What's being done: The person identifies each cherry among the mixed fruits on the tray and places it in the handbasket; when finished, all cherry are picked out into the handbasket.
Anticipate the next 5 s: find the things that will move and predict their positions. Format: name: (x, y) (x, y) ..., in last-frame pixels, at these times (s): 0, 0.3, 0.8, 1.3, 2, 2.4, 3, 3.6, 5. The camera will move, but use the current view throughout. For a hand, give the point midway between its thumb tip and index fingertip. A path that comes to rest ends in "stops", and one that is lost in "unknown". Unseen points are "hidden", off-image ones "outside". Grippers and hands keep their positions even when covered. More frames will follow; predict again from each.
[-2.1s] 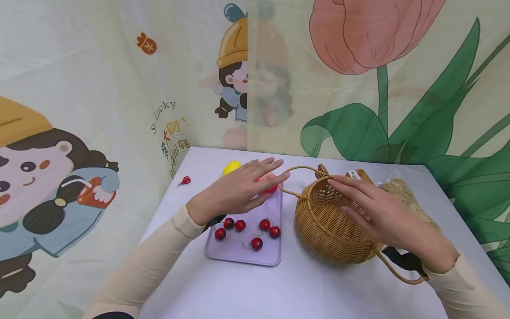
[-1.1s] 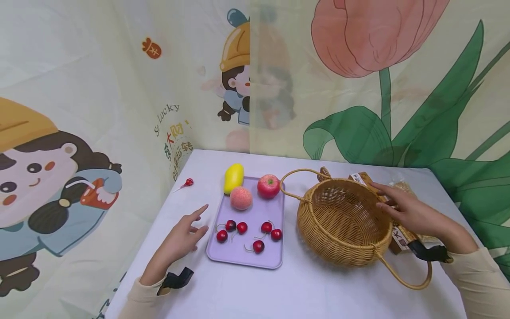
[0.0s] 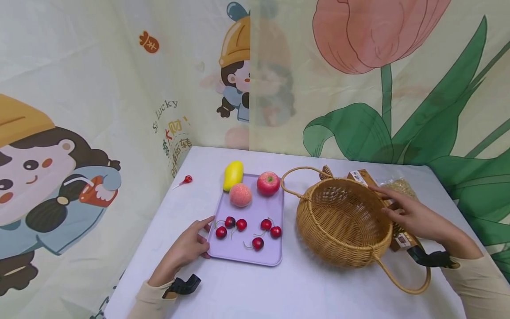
red cherry: (241, 225) (241, 225) (241, 225) (241, 225) hidden hidden (236, 227) (247, 230) (328, 213)
right hand: (375, 198) (374, 202) (379, 199) (284, 245) (225, 230) (227, 231) (230, 232) (243, 233) (326, 220)

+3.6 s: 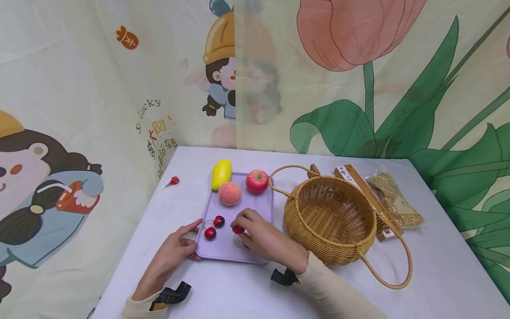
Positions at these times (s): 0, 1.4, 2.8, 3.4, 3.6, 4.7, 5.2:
red cherry: (238, 229) (318, 209) (315, 190) (312, 209) (311, 208) (307, 205) (307, 205)
right hand: (234, 233) (317, 216) (315, 190) (308, 210) (306, 211) (307, 201) (314, 202)

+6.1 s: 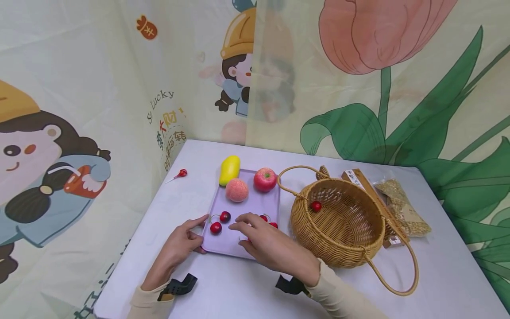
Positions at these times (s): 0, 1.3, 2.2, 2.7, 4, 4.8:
dark red cherry: (225, 217) hidden hidden (226, 212) (242, 216) (283, 216)
right hand: (234, 237) (219, 219) (219, 215) (222, 216) (240, 221) (281, 222)

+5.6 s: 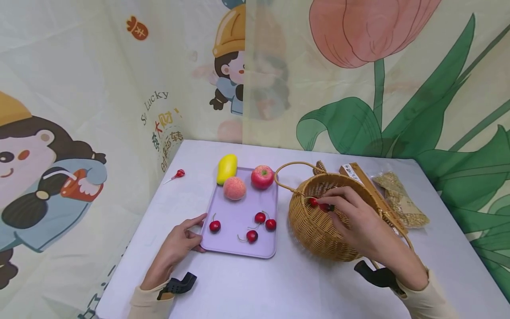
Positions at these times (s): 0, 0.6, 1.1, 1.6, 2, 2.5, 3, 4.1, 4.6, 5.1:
dark red cherry: (326, 206) (332, 196) (329, 193) (328, 191) (321, 191) (314, 194) (318, 203) (311, 212) (316, 210) (316, 210)
right hand: (325, 211) (331, 201) (327, 198) (326, 195) (319, 195) (313, 194) (314, 203) (308, 212) (312, 211) (319, 198)

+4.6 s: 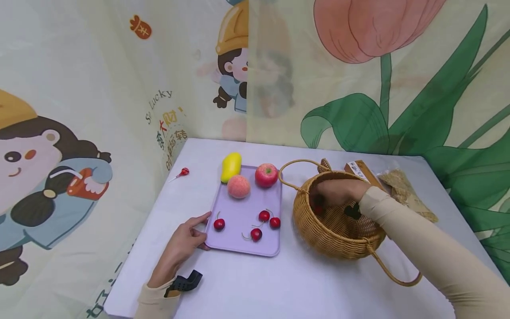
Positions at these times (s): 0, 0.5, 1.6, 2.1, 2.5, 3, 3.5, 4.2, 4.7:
right hand: (316, 209) (323, 196) (256, 223) (231, 225) (226, 227) (218, 234) (217, 231) stops

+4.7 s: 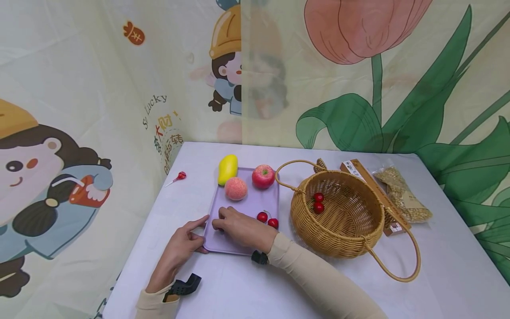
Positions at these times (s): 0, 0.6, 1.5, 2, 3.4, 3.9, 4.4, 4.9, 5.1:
red cherry: (220, 229) hidden hidden hidden hidden hidden (328, 199) (332, 195) (328, 198)
right hand: (217, 233) (225, 233) (235, 237) (243, 242) (270, 232) (302, 211) (323, 204) (329, 203) (325, 205)

